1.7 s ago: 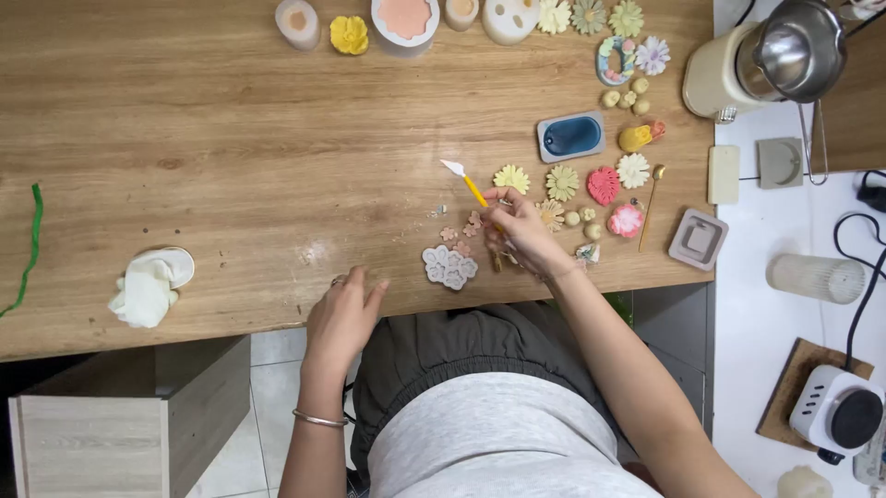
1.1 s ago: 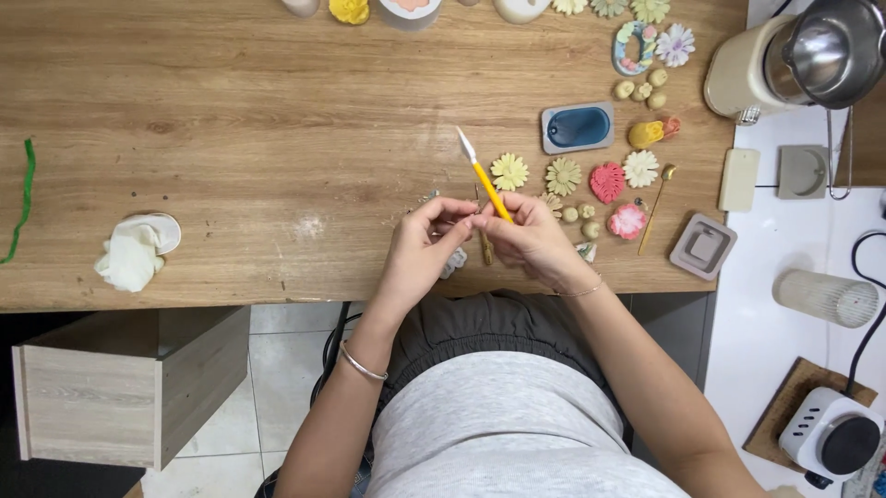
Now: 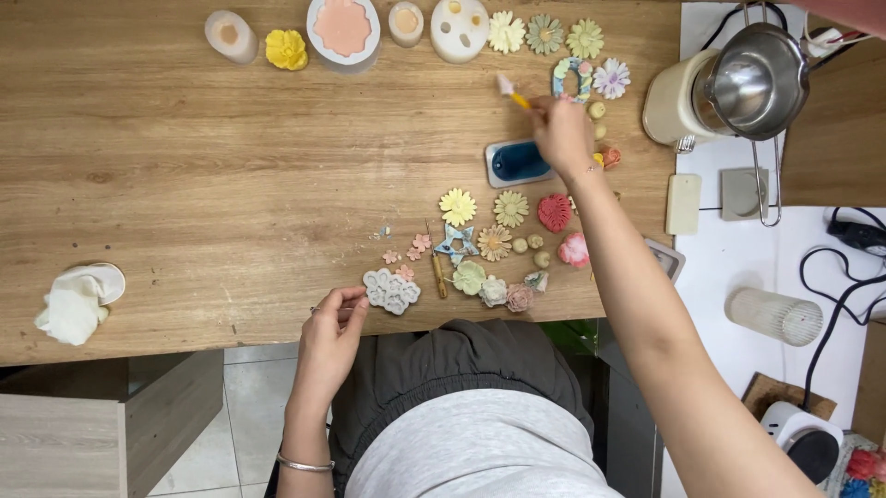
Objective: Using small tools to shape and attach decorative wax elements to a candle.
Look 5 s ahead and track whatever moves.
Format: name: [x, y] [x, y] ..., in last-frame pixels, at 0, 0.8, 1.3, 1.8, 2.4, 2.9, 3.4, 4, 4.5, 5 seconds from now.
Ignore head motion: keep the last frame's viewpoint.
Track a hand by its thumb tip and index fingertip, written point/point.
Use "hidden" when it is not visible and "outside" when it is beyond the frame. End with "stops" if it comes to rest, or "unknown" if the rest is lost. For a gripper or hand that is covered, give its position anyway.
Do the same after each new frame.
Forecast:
yellow-handled sculpting tool with white blade: [523, 104] [539, 98] [515, 98] [492, 97] [421, 205] [439, 223] [491, 148] [484, 157] [485, 151] [516, 120]
left hand: [364, 301]/[361, 293] [365, 305]/[360, 295] [366, 305]/[360, 295] [364, 307]/[359, 296] [372, 304]/[354, 323] [354, 316]/[351, 299] [354, 326]/[347, 315] stops
right hand: [533, 115]/[527, 105] [544, 104]/[544, 98] [518, 105]/[517, 97] [495, 104]/[493, 98] [433, 220]/[429, 212] [456, 226]/[452, 215] [498, 155]/[496, 147] [496, 174]/[489, 162] [487, 157]/[486, 153] [525, 125]/[525, 114]

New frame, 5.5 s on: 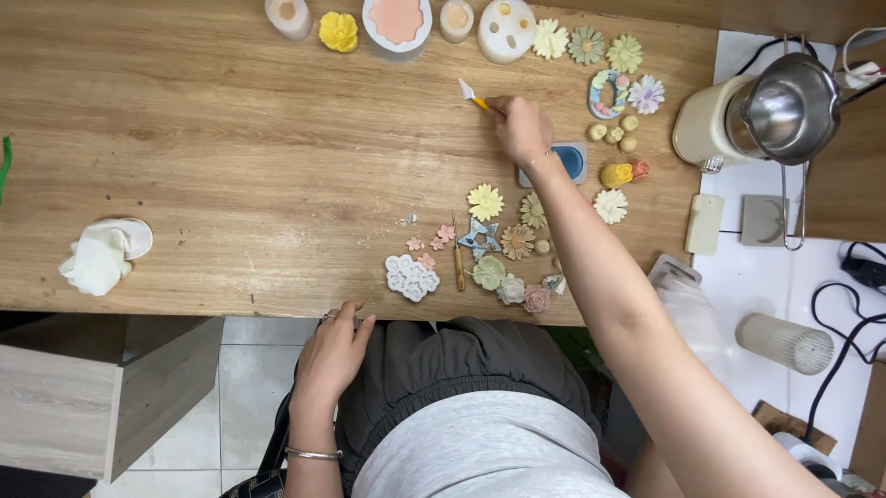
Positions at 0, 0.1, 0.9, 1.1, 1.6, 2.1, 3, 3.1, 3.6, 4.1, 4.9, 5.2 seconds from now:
yellow-handled sculpting tool with white blade: [483, 105] [471, 105] [426, 165] [416, 138] [393, 111] [404, 103] [401, 104] [399, 104] [412, 152] [456, 184] [438, 204] [461, 184]
left hand: [370, 316]/[357, 304] [370, 317]/[357, 306] [360, 323]/[348, 313] [358, 323]/[347, 313] [358, 325]/[346, 315] [355, 326]/[343, 318] [349, 324]/[339, 315] [348, 324]/[338, 315] [347, 318]/[338, 309] [354, 310]/[344, 298] [381, 333]/[366, 319] [389, 335]/[373, 322]
right hand: [495, 113]/[488, 100] [483, 109]/[475, 98] [437, 153]/[426, 148] [430, 148]/[417, 143] [411, 102]/[399, 103] [420, 89]/[411, 91] [411, 95]/[404, 96] [412, 94]/[406, 96] [424, 137]/[420, 144] [483, 198]/[461, 173] [460, 207]/[444, 196] [480, 196]/[470, 189]

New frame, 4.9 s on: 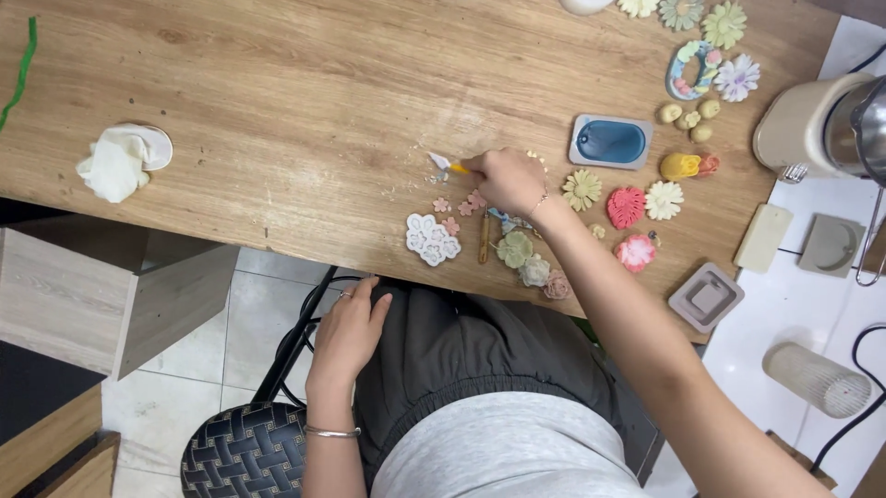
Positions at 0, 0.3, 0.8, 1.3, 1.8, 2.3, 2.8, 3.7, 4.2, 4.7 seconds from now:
yellow-handled sculpting tool with white blade: [461, 169] [488, 149] [476, 184] [528, 202] [543, 191] [501, 195] [469, 203] [480, 181] [474, 178] [485, 170]
left hand: [387, 297]/[374, 281] [395, 299]/[380, 285] [357, 256]/[343, 239] [334, 257]/[322, 243] [334, 259]/[324, 242] [345, 256]/[335, 239] [353, 254]/[339, 239] [338, 254]/[324, 239] [338, 251]/[323, 237] [322, 250]/[308, 238]
right hand: [484, 174]/[468, 161] [507, 164]/[497, 156] [491, 200]/[482, 188] [530, 217]/[531, 213] [541, 201]/[540, 194] [502, 212]/[498, 199] [486, 221]/[478, 204] [483, 202]/[479, 191] [488, 195]/[476, 175] [490, 199]/[487, 170]

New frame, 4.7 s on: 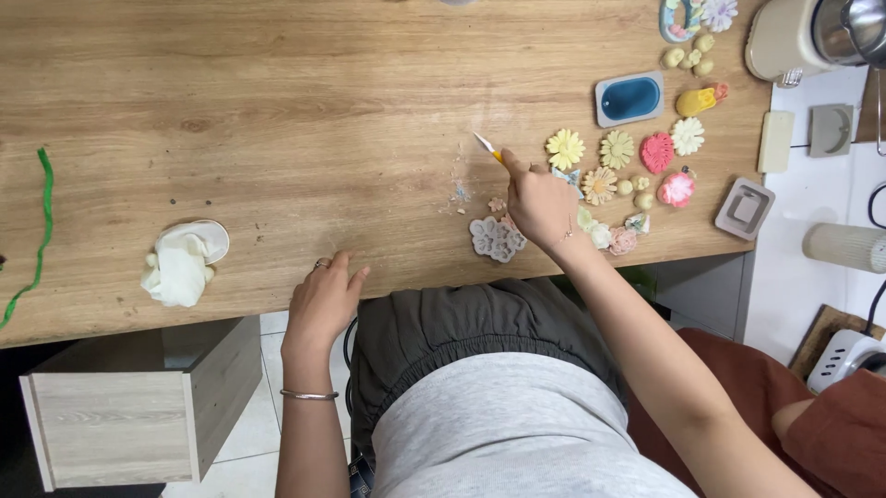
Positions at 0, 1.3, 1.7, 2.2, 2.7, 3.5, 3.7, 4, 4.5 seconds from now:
yellow-handled sculpting tool with white blade: [500, 158] [522, 157] [536, 149] [567, 110] [554, 105] [477, 157] [478, 178] [508, 167] [511, 199]
right hand: [511, 185]/[501, 158] [540, 160]/[532, 150] [553, 150]/[545, 143] [581, 116]/[573, 108] [573, 113]/[563, 105] [500, 152]/[485, 152] [497, 172]/[489, 172] [523, 177]/[512, 166] [524, 205]/[530, 207]

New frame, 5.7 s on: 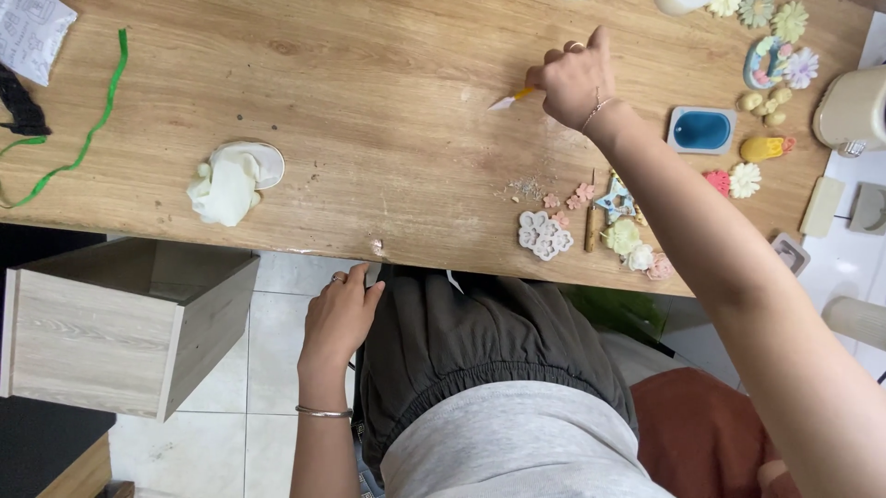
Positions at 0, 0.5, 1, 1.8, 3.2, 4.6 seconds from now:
yellow-handled sculpting tool with white blade: [523, 94] [511, 126] [541, 159] [493, 39] [527, 151] [467, 226]
right hand: [554, 86]/[532, 85] [538, 118]/[523, 118] [563, 151]/[548, 154] [504, 33]/[510, 28] [541, 146]/[539, 149] [461, 230]/[469, 225]

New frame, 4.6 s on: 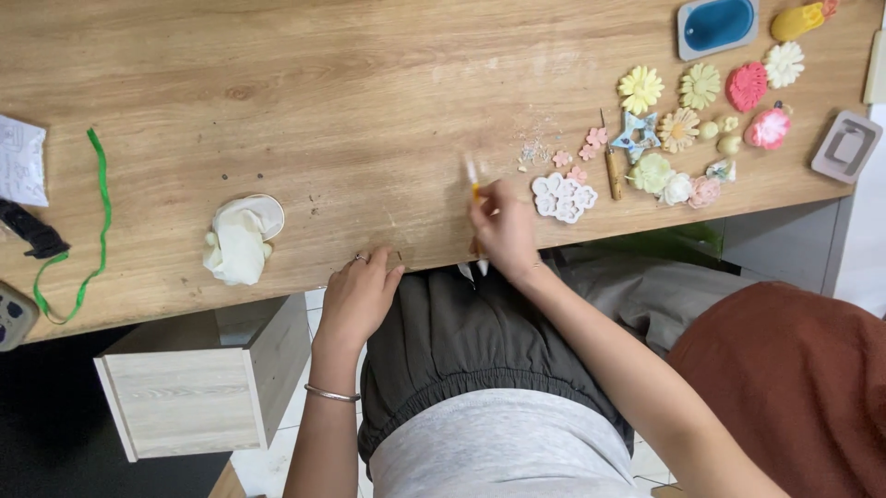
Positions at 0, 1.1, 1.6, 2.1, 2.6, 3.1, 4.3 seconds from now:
yellow-handled sculpting tool with white blade: [476, 196] [523, 186] [507, 189] [469, 274] [459, 256] [474, 238] [650, 217]
white silicone multi-flower mold: [563, 196] [563, 196] [563, 196] [563, 196] [563, 196] [563, 196] [597, 213]
left hand: [399, 268]/[385, 251] [392, 265]/[377, 250] [390, 264]/[373, 249] [403, 262]/[387, 228] [398, 263]/[382, 242] [391, 268]/[369, 274] [578, 211]/[588, 188]
right hand: [471, 203]/[479, 195] [514, 187]/[518, 187] [504, 189]/[508, 186] [474, 292]/[475, 285] [466, 278]/[467, 270] [474, 259]/[478, 249] [657, 226]/[652, 215]

